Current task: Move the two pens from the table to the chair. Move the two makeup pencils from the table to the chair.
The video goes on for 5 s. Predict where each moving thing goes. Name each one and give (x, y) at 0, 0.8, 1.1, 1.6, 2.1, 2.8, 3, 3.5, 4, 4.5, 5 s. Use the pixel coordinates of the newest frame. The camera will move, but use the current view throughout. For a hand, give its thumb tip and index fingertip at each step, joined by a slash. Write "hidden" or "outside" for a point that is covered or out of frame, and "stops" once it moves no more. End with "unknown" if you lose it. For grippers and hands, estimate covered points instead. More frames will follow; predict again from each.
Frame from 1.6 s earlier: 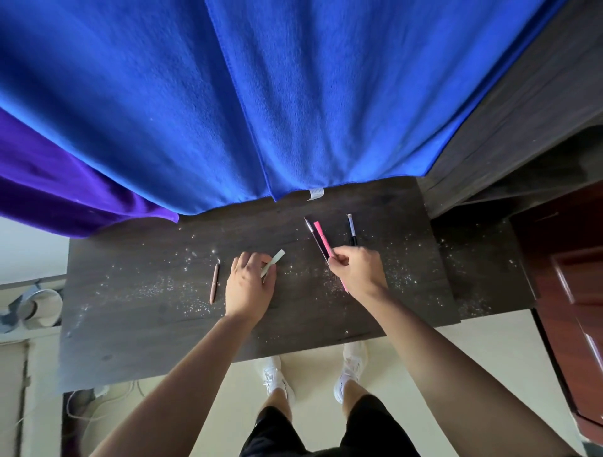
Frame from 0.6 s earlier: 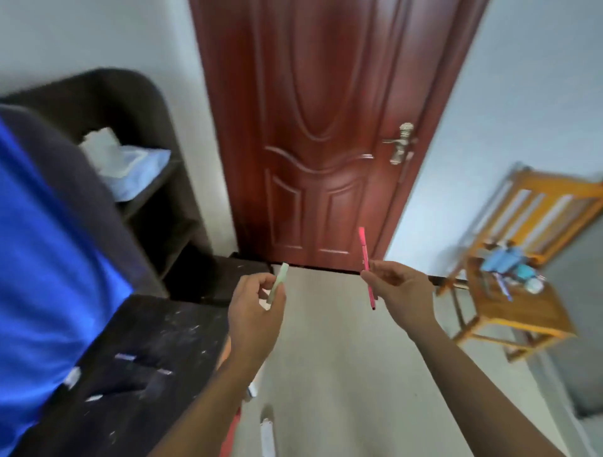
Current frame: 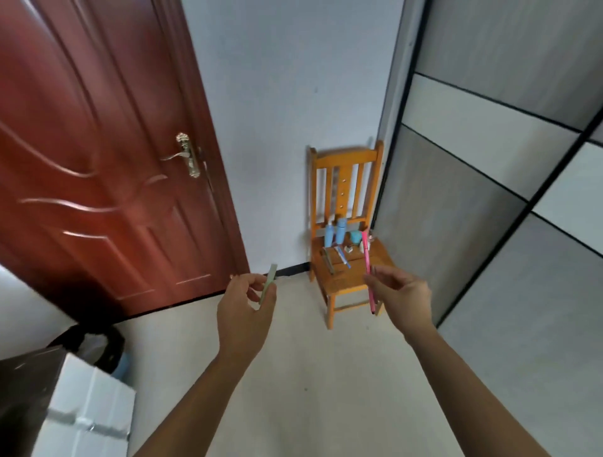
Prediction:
pink pen: (368, 270) (393, 179) (385, 193) (366, 250) (359, 260) stops
short pale green pen: (269, 283) (345, 179) (350, 198) (342, 252) (339, 265) stops
left hand: (272, 287)/(268, 284) (348, 180)/(344, 176) (352, 197)/(349, 196) (345, 251)/(343, 252) (344, 258)/(337, 261) (324, 117)/(311, 107) (299, 120)/(280, 108) (209, 391)/(136, 447) outside unknown
right hand: (364, 277)/(369, 271) (390, 183)/(393, 178) (382, 195)/(383, 191) (364, 249)/(365, 249) (360, 254)/(364, 254) (368, 113)/(372, 100) (341, 104)/(340, 90) (193, 276)/(155, 255) outside outside outside

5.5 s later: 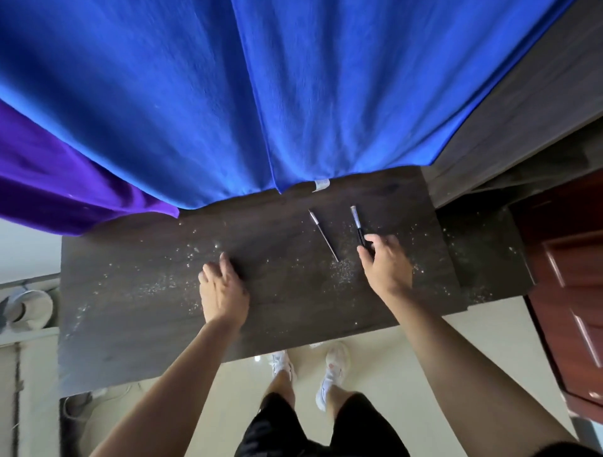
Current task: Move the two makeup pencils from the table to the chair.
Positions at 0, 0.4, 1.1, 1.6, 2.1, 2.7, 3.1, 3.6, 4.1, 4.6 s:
rose-brown makeup pencil: hidden hidden hidden hidden (510, 293) outside hidden outside outside outside
thin black makeup brush: (324, 236) (324, 236) (327, 248) (332, 215) (495, 271) outside hidden outside outside outside
black makeup pencil with silver cap: (361, 234) (363, 241) (375, 260) (420, 235) outside outside hidden hidden outside outside
left hand: (235, 282)/(222, 258) (291, 262)/(300, 248) (314, 251)/(319, 243) (327, 225)/(331, 221) (501, 275)/(520, 278) outside unknown
right hand: (359, 250)/(367, 241) (368, 246)/(371, 247) (382, 268)/(389, 262) (423, 244)/(420, 249) (598, 373)/(585, 383) outside unknown

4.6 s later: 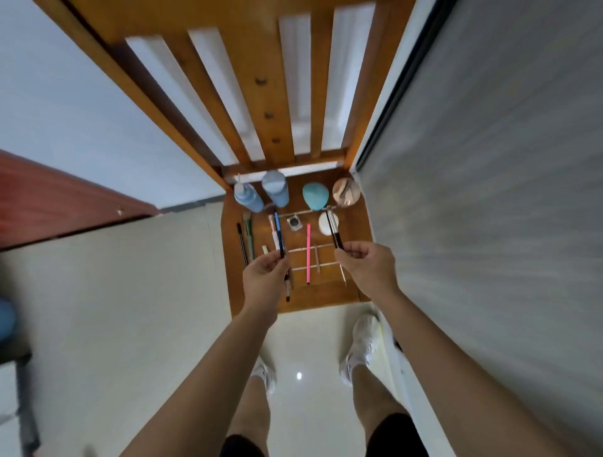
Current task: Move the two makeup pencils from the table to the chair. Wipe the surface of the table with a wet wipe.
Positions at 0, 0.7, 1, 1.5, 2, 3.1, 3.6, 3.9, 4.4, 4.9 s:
rose-brown makeup pencil: (290, 275) (303, 269) (303, 269) hidden hidden hidden hidden hidden hidden hidden
black makeup pencil with silver cap: (337, 242) (324, 261) (324, 261) (324, 261) hidden hidden hidden hidden hidden hidden
left hand: (289, 258)/(290, 254) (290, 262)/(283, 255) (237, 229)/(213, 200) unknown
right hand: (334, 251)/(340, 252) (336, 256)/(345, 249) (340, 206)/(359, 168) unknown

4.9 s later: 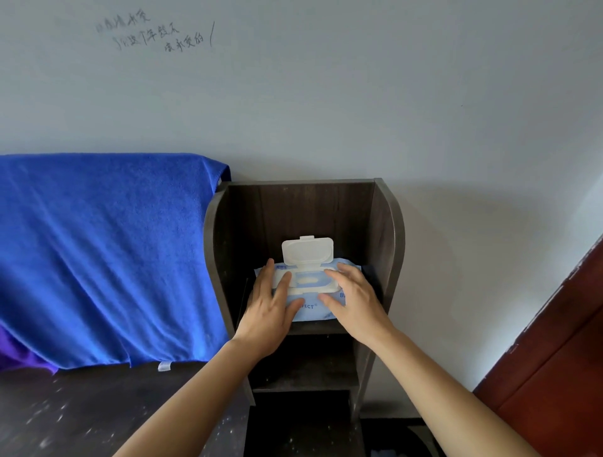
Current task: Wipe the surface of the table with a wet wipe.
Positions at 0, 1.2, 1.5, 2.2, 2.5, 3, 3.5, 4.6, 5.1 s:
white wet wipe: hidden hidden hidden hidden hidden hidden hidden (328, 310) (288, 429)
left hand: (299, 299)/(286, 271) (298, 300)/(277, 272) (298, 301)/(276, 273) (297, 303)/(275, 274) (297, 302)/(275, 273) (298, 302)/(275, 274) (297, 301)/(276, 274) (294, 337)/(276, 301) outside/(205, 439)
right hand: (322, 293)/(326, 268) (308, 275)/(311, 274) (310, 278)/(312, 276) (312, 275)/(311, 276) (308, 275)/(309, 275) (313, 272)/(314, 274) (308, 282)/(313, 270) (346, 270)/(345, 268) (273, 391)/(272, 394)

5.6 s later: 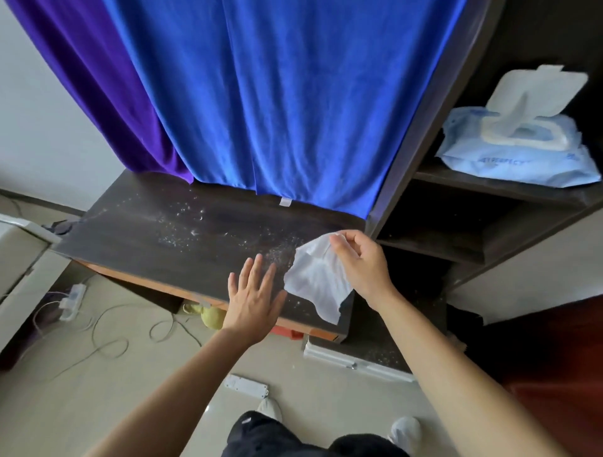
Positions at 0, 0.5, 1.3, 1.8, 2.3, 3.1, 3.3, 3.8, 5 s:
white wet wipe: (318, 275) (320, 299) (325, 281) (319, 245) (324, 233) (305, 247) (321, 278) (280, 240) (328, 290)
left hand: (283, 290)/(271, 265) (282, 296)/(275, 278) (285, 285)/(273, 260) (285, 285)/(271, 260) (285, 285)/(272, 261) (283, 287)/(270, 263) (284, 285)/(270, 260) (239, 260)/(227, 244) (240, 262)/(230, 244)
right hand: (333, 238)/(331, 241) (344, 290)/(357, 277) (311, 284)/(328, 262) (304, 246)/(321, 226) (310, 228)/(331, 214) (289, 252)/(299, 232) (306, 285)/(315, 260) (261, 246)/(274, 223) (313, 290)/(333, 271)

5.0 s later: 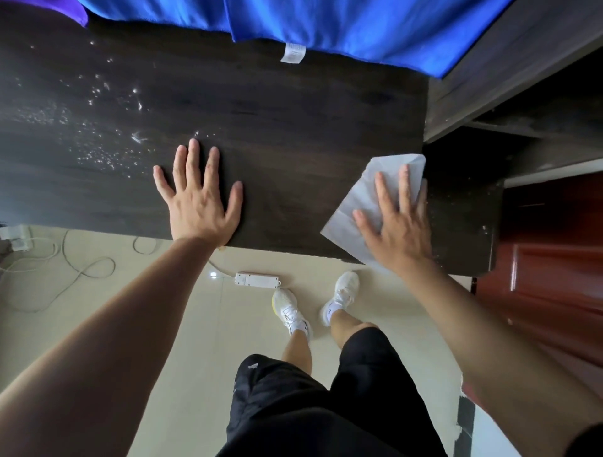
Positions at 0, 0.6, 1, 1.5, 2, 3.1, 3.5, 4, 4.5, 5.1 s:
white wet wipe: (377, 207) (342, 204) (373, 192) (297, 187) (164, 152) (186, 140) (104, 95) (188, 109) (125, 149) (37, 89)
left hand: (235, 182)/(210, 152) (228, 181)/(207, 150) (229, 180)/(208, 150) (227, 180)/(209, 150) (69, 157)/(40, 125) (61, 154)/(38, 128) (61, 156)/(37, 127) (64, 157)/(40, 126) (2, 155)/outside (3, 155)/outside
right hand: (357, 211)/(381, 176) (323, 225)/(335, 180) (350, 198)/(373, 156) (272, 202)/(296, 157) (133, 162)/(161, 114) (162, 158)/(177, 110) (80, 110)/(88, 63) (163, 106)/(196, 72) (100, 152)/(134, 110) (8, 105)/(27, 52)

